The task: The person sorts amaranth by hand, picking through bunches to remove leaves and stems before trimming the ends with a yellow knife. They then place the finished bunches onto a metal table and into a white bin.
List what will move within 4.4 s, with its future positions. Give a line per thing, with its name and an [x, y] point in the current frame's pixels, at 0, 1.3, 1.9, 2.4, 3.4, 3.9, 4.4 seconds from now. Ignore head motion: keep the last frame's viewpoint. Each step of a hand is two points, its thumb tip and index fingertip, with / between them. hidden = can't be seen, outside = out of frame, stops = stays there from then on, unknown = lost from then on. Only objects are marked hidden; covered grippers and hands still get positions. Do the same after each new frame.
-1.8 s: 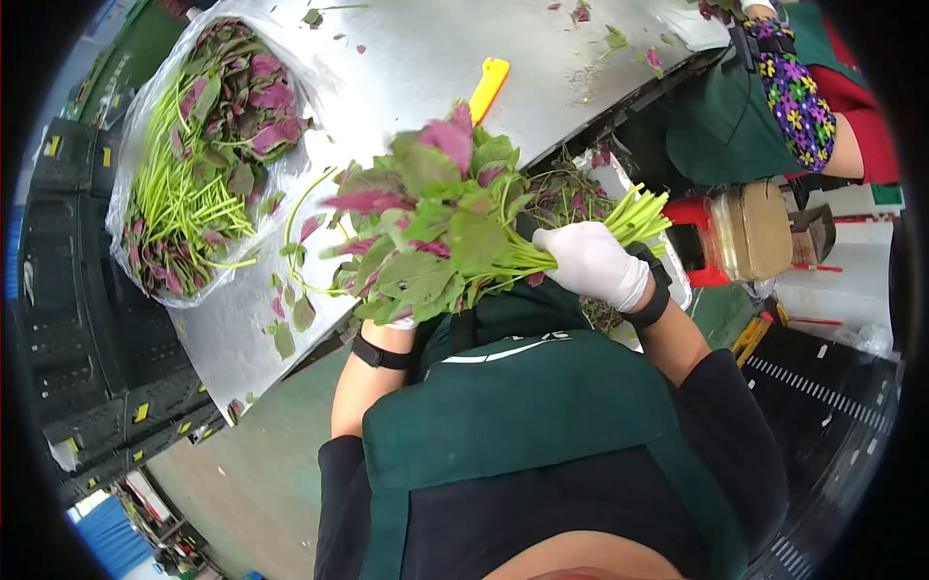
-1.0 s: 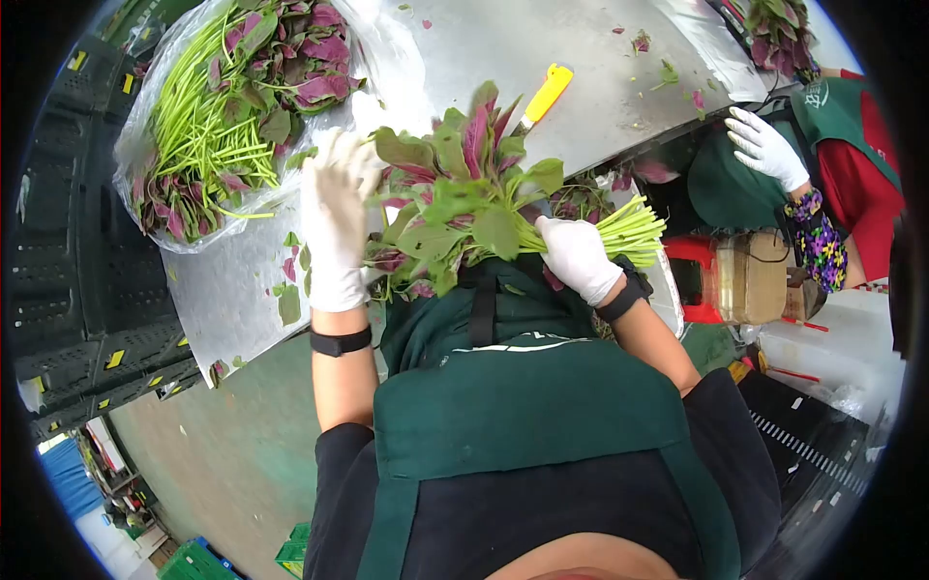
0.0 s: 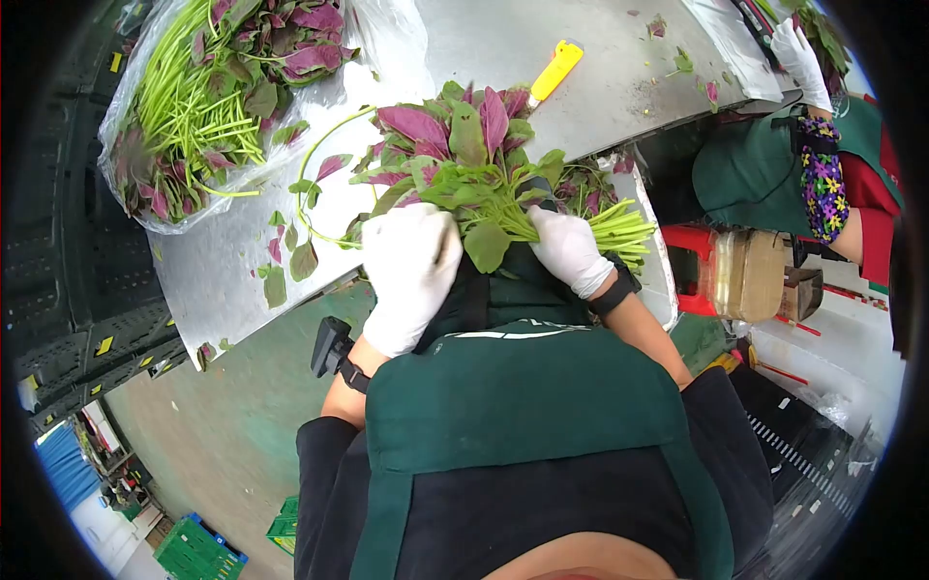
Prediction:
bunch of amaranth: [479, 188] [487, 191] [482, 193] [486, 193] [443, 176] [427, 169] [434, 179]
small amaranth leaf: hidden hidden [503, 274] [433, 325] hidden hidden hidden
green leafy amaranth stalk: hidden hidden hidden hidden hidden [404, 205] [504, 150]
left hand: [442, 223]/[442, 216] [465, 191]/[446, 194] [488, 266]/[481, 257] [436, 316]/[433, 299] [478, 232]/[501, 192] [475, 228]/[493, 197] [482, 219]/[498, 189]
right hand: [537, 237]/[536, 223] [536, 230]/[537, 231] [537, 231]/[537, 224] [548, 226]/[549, 220] [501, 222]/[509, 196] [444, 204]/[468, 183] [521, 175]/[514, 165]

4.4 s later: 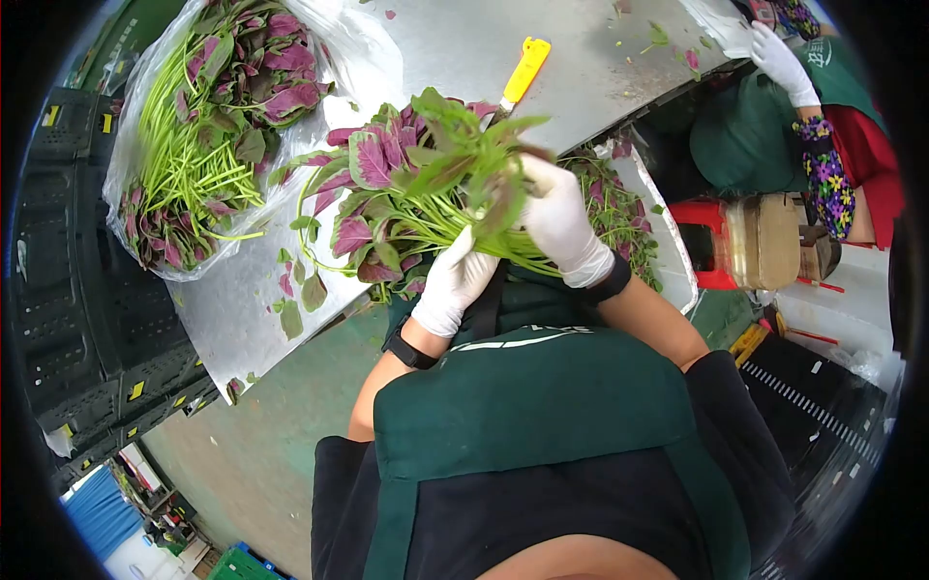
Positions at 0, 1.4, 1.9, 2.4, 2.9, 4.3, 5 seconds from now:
long thin amaranth stalk: hidden hidden [434, 178] [684, 157] hidden hidden hidden
left hand: [469, 232]/[483, 200] [490, 246]/[489, 205] [487, 237]/[485, 198] [489, 227]/[488, 209] [484, 248]/[491, 206] [487, 227]/[486, 198] [479, 247]/[505, 185]
right hand: [496, 185]/[489, 175] [500, 202]/[506, 198] [472, 202]/[482, 194] [692, 141]/[689, 145] [570, 219]/[578, 203] [619, 213]/[627, 173] [505, 284]/[500, 277]

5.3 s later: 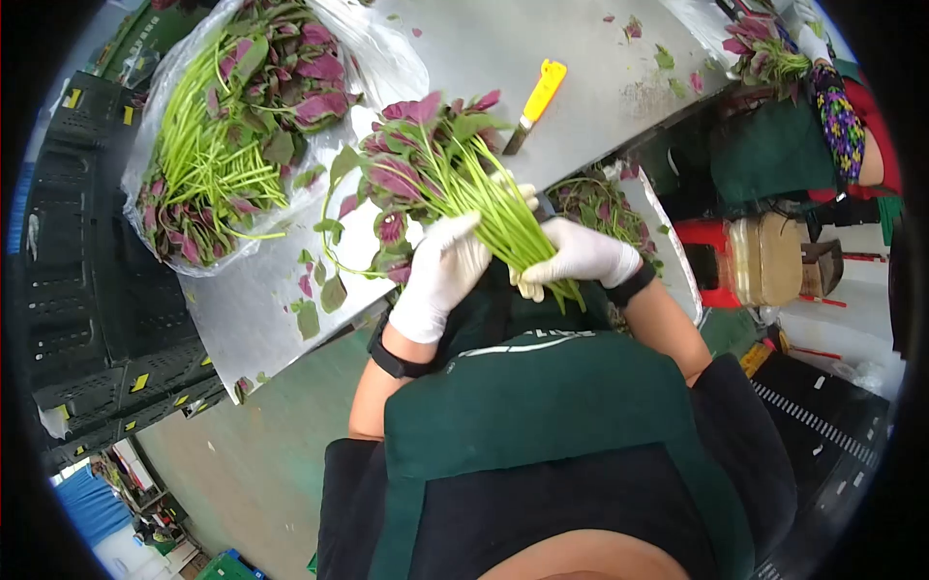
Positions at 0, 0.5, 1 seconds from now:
bunch of amaranth: [453, 181] [494, 135] [484, 134]
left hand: [473, 210]/[503, 175] [530, 254]/[539, 221] [545, 278]/[533, 243]
right hand: [526, 280]/[516, 279] [522, 192]/[497, 193] [498, 245]/[490, 234]

